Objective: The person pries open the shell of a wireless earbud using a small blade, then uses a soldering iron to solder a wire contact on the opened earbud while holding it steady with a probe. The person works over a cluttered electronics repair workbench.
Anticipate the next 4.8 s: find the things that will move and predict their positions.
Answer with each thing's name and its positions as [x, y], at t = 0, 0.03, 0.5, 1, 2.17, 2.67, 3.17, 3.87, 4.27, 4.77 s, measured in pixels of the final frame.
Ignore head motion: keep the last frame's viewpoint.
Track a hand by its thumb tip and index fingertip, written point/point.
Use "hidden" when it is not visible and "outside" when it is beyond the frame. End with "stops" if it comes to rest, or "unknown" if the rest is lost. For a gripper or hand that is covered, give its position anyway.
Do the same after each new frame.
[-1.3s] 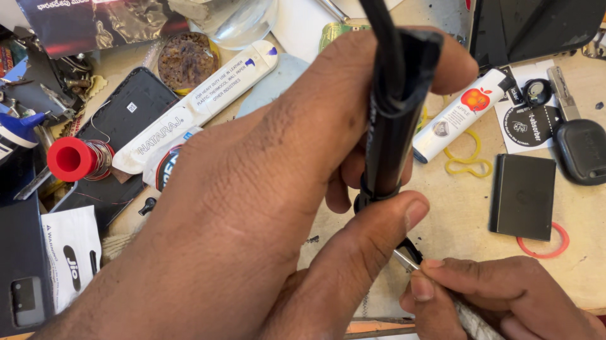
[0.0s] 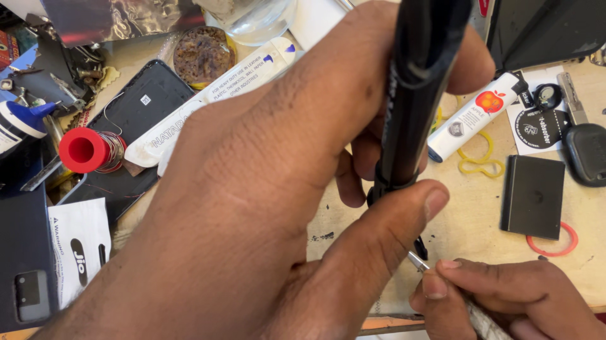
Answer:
black soldering iron: [407, 118] [407, 117] [413, 146] [424, 166] [422, 162] [411, 161] [407, 158] [401, 154] [400, 155] [396, 161]
metal probe with white wrapped handle: [469, 307] [470, 310] [466, 317] [465, 321] [462, 321] [460, 320] [458, 320] [457, 321] stops
left hand: [423, 215]/[430, 122] [422, 216]/[429, 121] [405, 222]/[413, 127] unknown
right hand: [440, 275]/[468, 272] [440, 276]/[467, 272] [435, 279]/[459, 280] [435, 285]/[454, 288] [431, 284]/[451, 284] [428, 284]/[451, 282] [427, 286]/[451, 285] [426, 292]/[450, 287] [426, 290]/[447, 287] [424, 286]/[448, 285]

